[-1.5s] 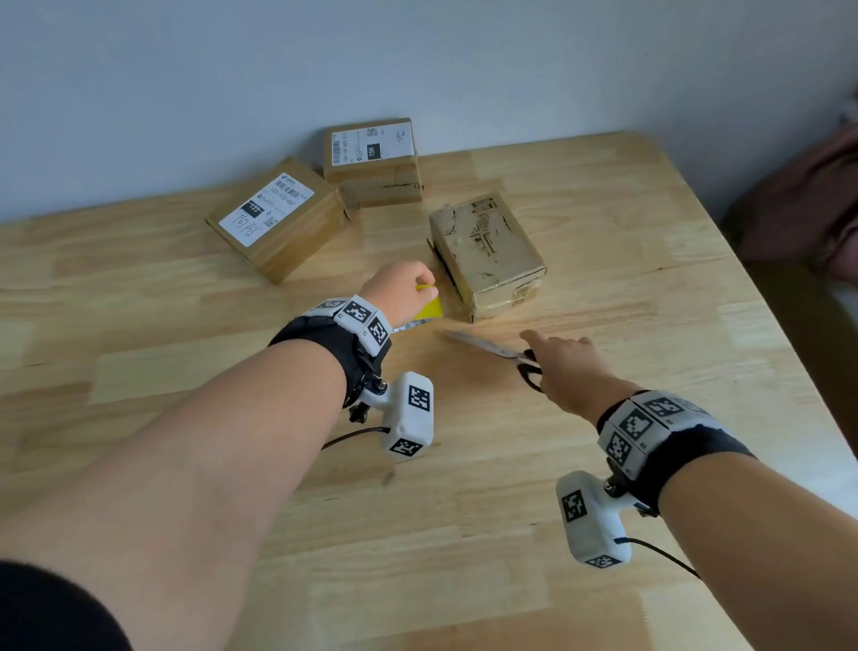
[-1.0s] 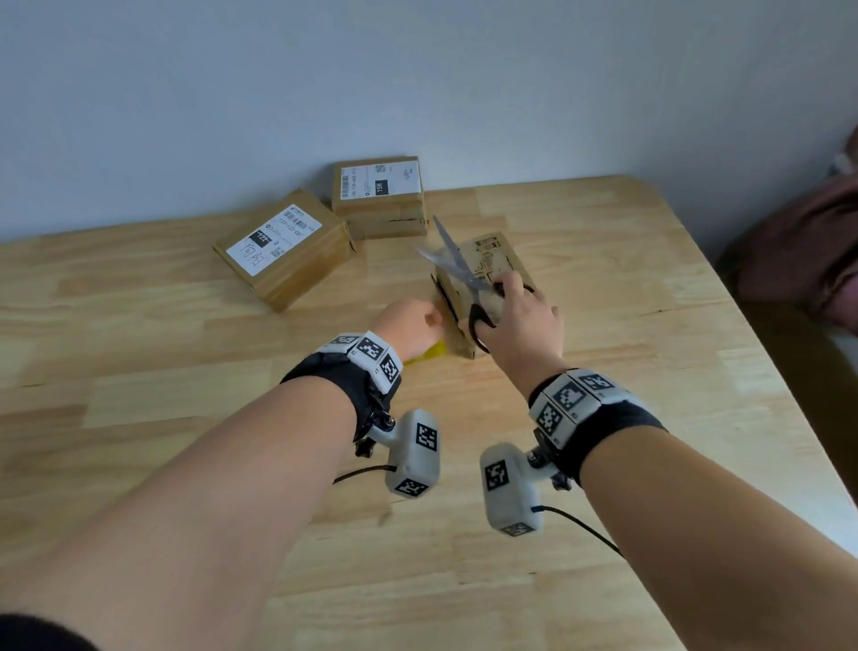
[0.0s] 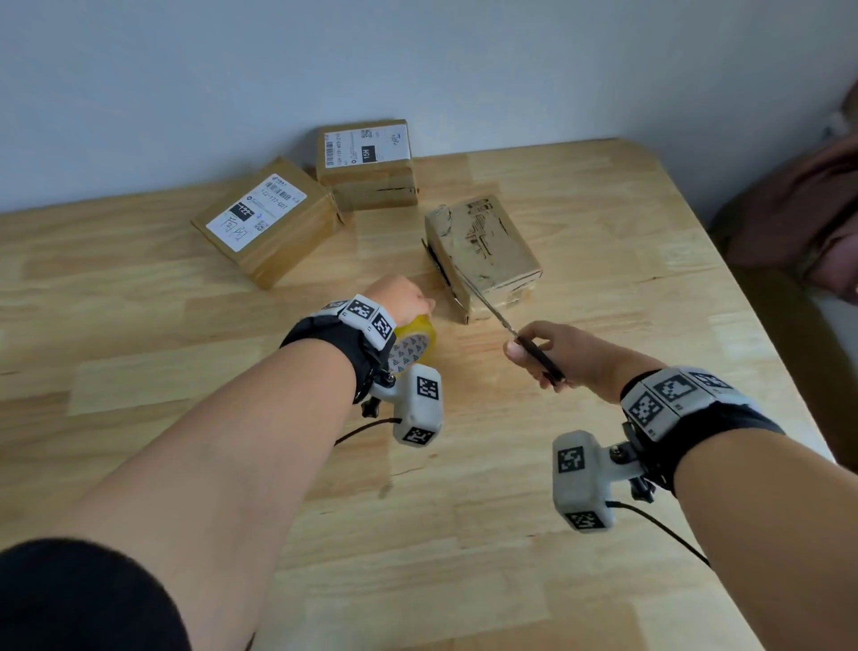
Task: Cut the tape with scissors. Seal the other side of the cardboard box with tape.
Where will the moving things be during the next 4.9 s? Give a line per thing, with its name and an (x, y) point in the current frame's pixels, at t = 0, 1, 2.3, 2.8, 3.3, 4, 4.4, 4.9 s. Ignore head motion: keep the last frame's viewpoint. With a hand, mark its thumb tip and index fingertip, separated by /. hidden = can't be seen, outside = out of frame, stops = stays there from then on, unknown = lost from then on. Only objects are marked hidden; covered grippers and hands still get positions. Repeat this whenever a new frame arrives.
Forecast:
black-handled scissors: (507, 326) (464, 348) (465, 349) (472, 376) stops
yellow tape roll: (409, 346) (396, 340) (383, 327) (412, 330) (394, 352) (385, 376) (389, 388) (392, 350)
left hand: (434, 299)/(425, 315) (421, 311)/(410, 318) (417, 295)/(412, 309) (448, 307)/(434, 318) (433, 316)/(430, 318) (411, 318)/(413, 314) (416, 320)/(410, 326) (415, 334)/(409, 295)
right hand: (496, 346)/(509, 352) (448, 354)/(463, 367) (456, 380)/(488, 357) (483, 407)/(493, 353) (437, 312)/(425, 321) (440, 307)/(437, 322) (443, 319)/(432, 316) (424, 332)/(433, 332)

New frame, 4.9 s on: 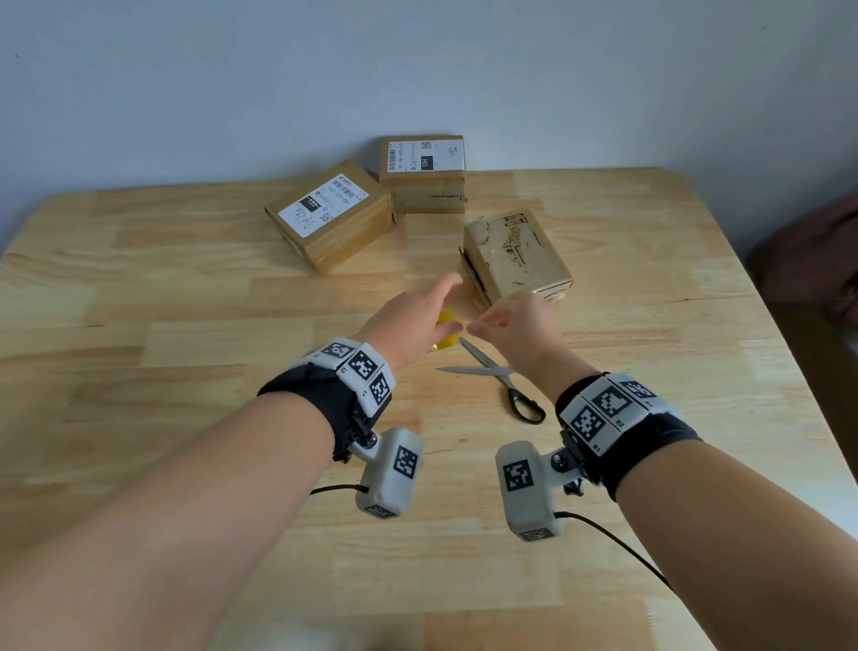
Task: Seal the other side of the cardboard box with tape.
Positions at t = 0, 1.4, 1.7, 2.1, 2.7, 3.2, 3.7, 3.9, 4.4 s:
yellow tape roll: (440, 333) (381, 308) (381, 308) (381, 308) (381, 308) (381, 308) (381, 308) (382, 315) (384, 346)
cardboard box with printed artwork: (515, 259) (516, 257) (515, 257) (499, 272) (497, 273) (480, 265) (463, 267) stops
left hand: (462, 320)/(459, 285) (484, 297)/(473, 287) (462, 273)/(469, 265) (455, 269)/(463, 242) (474, 288)/(461, 280) (474, 292)/(438, 278) (445, 290)/(414, 284) (416, 346)/(392, 323) (404, 380)/(394, 375)
right hand: (470, 320)/(477, 322) (481, 300)/(505, 258) (486, 292)/(504, 256) (522, 313)/(496, 264) (492, 283)/(507, 283) (484, 277)/(497, 259) (505, 267)/(501, 241) (513, 285)/(508, 254) (503, 343)/(495, 328)

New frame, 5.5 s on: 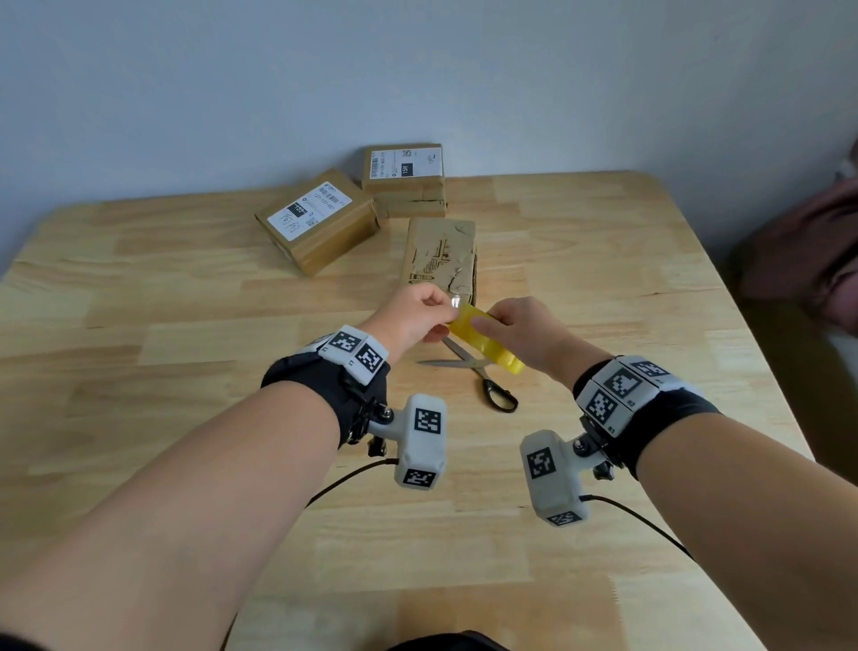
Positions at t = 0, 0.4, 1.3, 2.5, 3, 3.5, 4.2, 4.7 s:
yellow tape roll: (485, 338) (489, 333) (510, 322) (508, 289) (505, 294) (504, 302) (518, 316) (501, 323)
left hand: (458, 310)/(454, 313) (451, 307)/(452, 305) (437, 280)/(434, 283) (431, 263)/(417, 277) (427, 265)/(415, 276) (469, 303)/(453, 262) (465, 279)/(457, 246) (456, 276)/(444, 243)
right hand: (471, 316)/(489, 337) (472, 298)/(488, 318) (488, 291)/(491, 294) (466, 271)/(492, 282) (455, 278)/(490, 290) (464, 276)/(485, 295) (480, 284)/(497, 299) (474, 286)/(489, 290)

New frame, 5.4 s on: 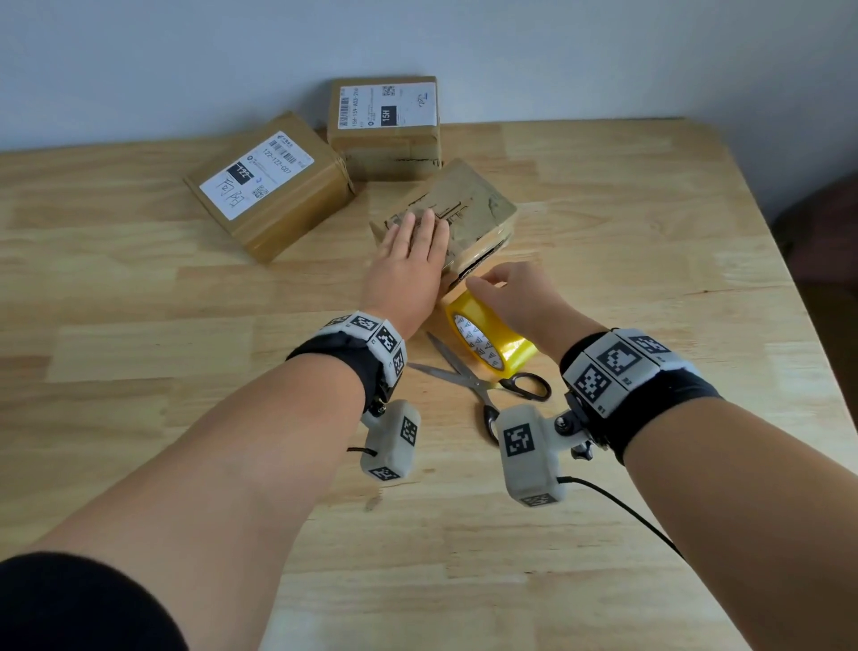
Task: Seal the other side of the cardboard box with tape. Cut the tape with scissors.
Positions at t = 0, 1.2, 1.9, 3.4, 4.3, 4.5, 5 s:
black-handled scissors: (476, 384) (476, 384) (580, 376) (444, 231) (520, 344) (514, 350) (481, 323)
yellow tape roll: (489, 334) (466, 323) (468, 321) (406, 343) (396, 352) stops
cardboard box with printed artwork: (444, 230) (456, 226) (458, 228) (493, 252) (485, 260) stops
left hand: (437, 258)/(438, 218) (444, 252)/(446, 207) (440, 279)/(419, 249) (424, 287)/(420, 307) (407, 296)/(409, 318) (405, 301)/(406, 311) (405, 295)/(405, 303)
right hand: (470, 273)/(474, 286) (521, 323)/(517, 318) (601, 377)/(597, 356) (441, 275)/(470, 228) (508, 371)/(534, 364) (503, 369)/(528, 370) (467, 342)/(491, 344)

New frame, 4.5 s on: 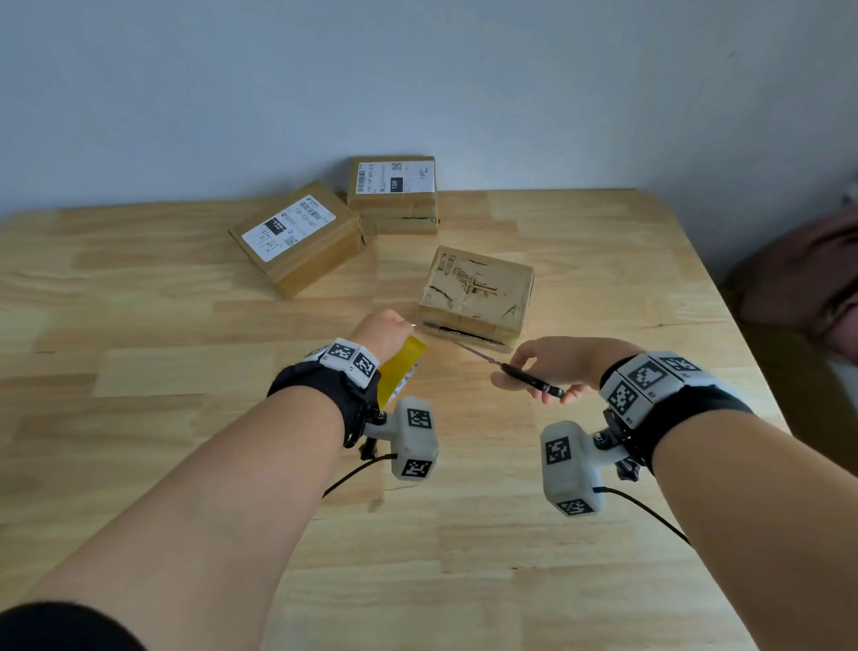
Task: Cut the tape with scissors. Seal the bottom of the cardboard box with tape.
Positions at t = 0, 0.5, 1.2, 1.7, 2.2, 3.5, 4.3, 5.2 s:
black-handled scissors: (496, 362) (469, 342) (467, 342) (464, 343) (467, 339) (457, 380) stops
yellow tape roll: (399, 370) (401, 366) (403, 371) (402, 371) (388, 353) (386, 355) (368, 350) (389, 354)
left hand: (408, 325)/(408, 335) (408, 322)/(408, 329) (424, 340)/(409, 345) (419, 336)/(408, 342) (412, 328)/(406, 337) (409, 329)/(397, 339) (391, 313)/(383, 321) (414, 307)/(416, 306)
right hand: (487, 376)/(509, 382) (459, 356)/(479, 362) (462, 365)/(479, 358) (458, 367)/(479, 360) (460, 364)/(482, 351) (479, 403)/(475, 369) (421, 319)/(422, 266) (415, 316)/(415, 319)

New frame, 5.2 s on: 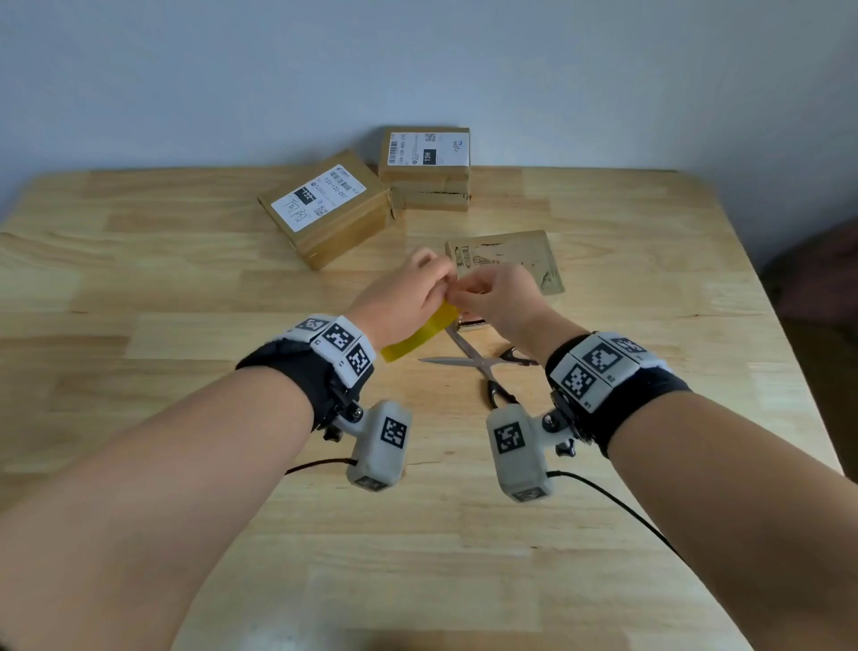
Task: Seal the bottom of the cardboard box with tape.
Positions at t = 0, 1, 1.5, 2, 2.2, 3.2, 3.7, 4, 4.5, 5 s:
yellow tape roll: (418, 330) (421, 295) (405, 310) (425, 303) (424, 303) (433, 310) (428, 320) (422, 320) (419, 311) (425, 307)
left hand: (448, 284)/(449, 282) (443, 256)/(414, 288) (430, 271)/(398, 290) (443, 272)/(409, 294) (445, 274)/(410, 295) (436, 276)/(416, 301) (444, 292)/(418, 307) (444, 288)/(410, 306) (431, 294)/(402, 308) (445, 292)/(412, 307)
right hand: (448, 293)/(448, 296) (481, 248)/(490, 265) (500, 256)/(509, 275) (504, 272)/(511, 286) (499, 272)/(509, 285) (451, 288)/(460, 255) (469, 289)/(479, 247) (456, 285)/(478, 247) (460, 289)/(481, 247) (465, 286)/(480, 248)

